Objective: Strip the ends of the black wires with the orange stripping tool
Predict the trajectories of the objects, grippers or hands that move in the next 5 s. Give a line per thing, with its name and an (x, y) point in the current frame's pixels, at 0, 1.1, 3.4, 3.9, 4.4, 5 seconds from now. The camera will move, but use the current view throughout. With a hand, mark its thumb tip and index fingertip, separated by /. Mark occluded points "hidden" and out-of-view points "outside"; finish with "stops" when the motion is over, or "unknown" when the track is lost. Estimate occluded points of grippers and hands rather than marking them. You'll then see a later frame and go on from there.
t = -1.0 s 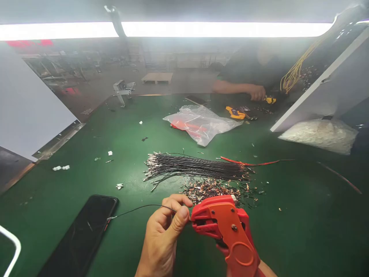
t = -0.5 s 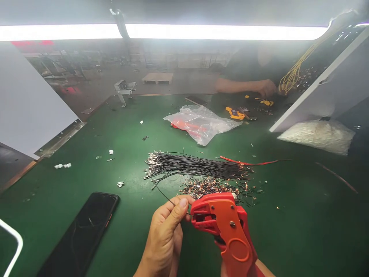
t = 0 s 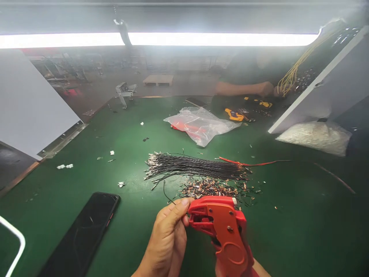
orange wire stripping tool: (227, 233) (222, 233) hidden hidden (237, 214) (246, 206)
left hand: (189, 199)/(190, 216) (181, 197)/(174, 225) (183, 198)/(187, 225) (184, 199)/(193, 215) (235, 235)/(222, 219) (272, 250)/(245, 222)
right hand: (220, 276)/outside (195, 234)/(185, 229) unknown

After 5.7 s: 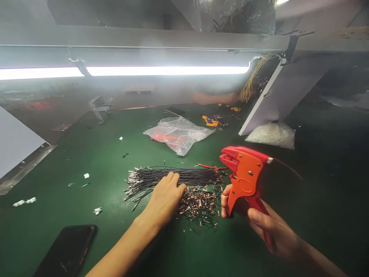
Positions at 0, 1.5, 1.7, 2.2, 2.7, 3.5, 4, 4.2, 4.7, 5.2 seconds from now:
orange wire stripping tool: (246, 179) (221, 197) (215, 201) (216, 201) (217, 218) (214, 234) (213, 236) (213, 235) (213, 229) (232, 207)
black wire with metal terminal: hidden (180, 202) (183, 205) (179, 204) (158, 203) (144, 202) (141, 201) (143, 201) (147, 203) (167, 211)
left hand: (173, 191)/(181, 196) (183, 206)/(182, 219) (195, 212)/(197, 219) (191, 211)/(188, 217) (162, 199)/(164, 203) (159, 204)/(157, 210) (159, 203)/(156, 213) (161, 203)/(154, 213) (162, 201)/(155, 216) (182, 211)/(177, 221)
right hand: (250, 208)/(227, 198) (233, 232)/(205, 231) (228, 235)/(201, 239) (230, 243)/(202, 239) (236, 271)/(202, 259) outside outside outside outside (241, 254)/(203, 229)

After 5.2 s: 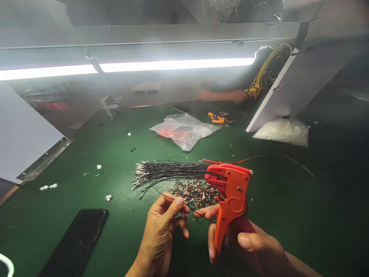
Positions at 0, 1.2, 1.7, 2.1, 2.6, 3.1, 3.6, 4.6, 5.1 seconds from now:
orange wire stripping tool: (234, 196) (223, 219) (218, 221) (216, 228) (214, 230) (217, 225) (222, 220) (223, 217) (221, 216)
black wire with metal terminal: (171, 198) (155, 191) (147, 188) (144, 189) (146, 187) (152, 189) (144, 192) (143, 207) (128, 245)
left hand: (185, 198)/(180, 207) (165, 191)/(170, 196) (162, 189)/(162, 205) (167, 192)/(166, 210) (167, 193)/(165, 212) (171, 195)/(169, 214) (161, 192)/(163, 206) (170, 203)/(174, 205) (174, 215)/(181, 214)
right hand: (240, 239)/(205, 216) (237, 272)/(202, 243) outside/(201, 255) outside/(201, 262) outside (231, 271)/outside (244, 276)/(206, 261) (247, 272)/(215, 255) (240, 267)/(212, 251)

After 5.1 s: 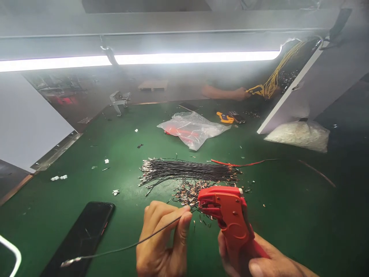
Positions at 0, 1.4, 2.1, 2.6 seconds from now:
orange wire stripping tool: (232, 220) (241, 202) (271, 195) (243, 194)
black wire with metal terminal: (137, 244) (188, 253) (201, 238) (215, 253)
left hand: (184, 216)/(193, 216) (206, 222)/(212, 219) (218, 236)/(221, 227) (218, 240)/(222, 239)
right hand: outside/(222, 257) (255, 244)/(213, 219) (248, 231)/(222, 203) (241, 249)/(215, 212)

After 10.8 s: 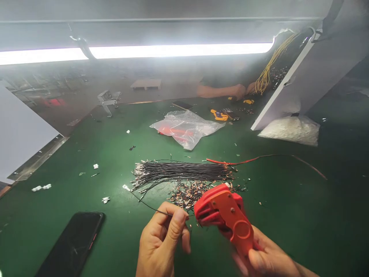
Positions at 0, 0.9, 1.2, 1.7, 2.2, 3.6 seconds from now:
orange wire stripping tool: (235, 219) (242, 192) (245, 189) (250, 197) (247, 201) (239, 199)
black wire with metal terminal: (160, 212) (166, 222) (190, 228) (187, 253) (211, 267) (189, 244)
left hand: (186, 208)/(187, 224) (195, 212)/(194, 217) (222, 223)/(217, 229) (221, 238)/(225, 241) (225, 243)/(231, 250) (217, 233)/(222, 246)
right hand: (250, 258)/(240, 274) (236, 232)/(222, 215) (236, 226)/(228, 214) (230, 220)/(230, 217) (235, 217)/(233, 211) (232, 230)/(224, 224)

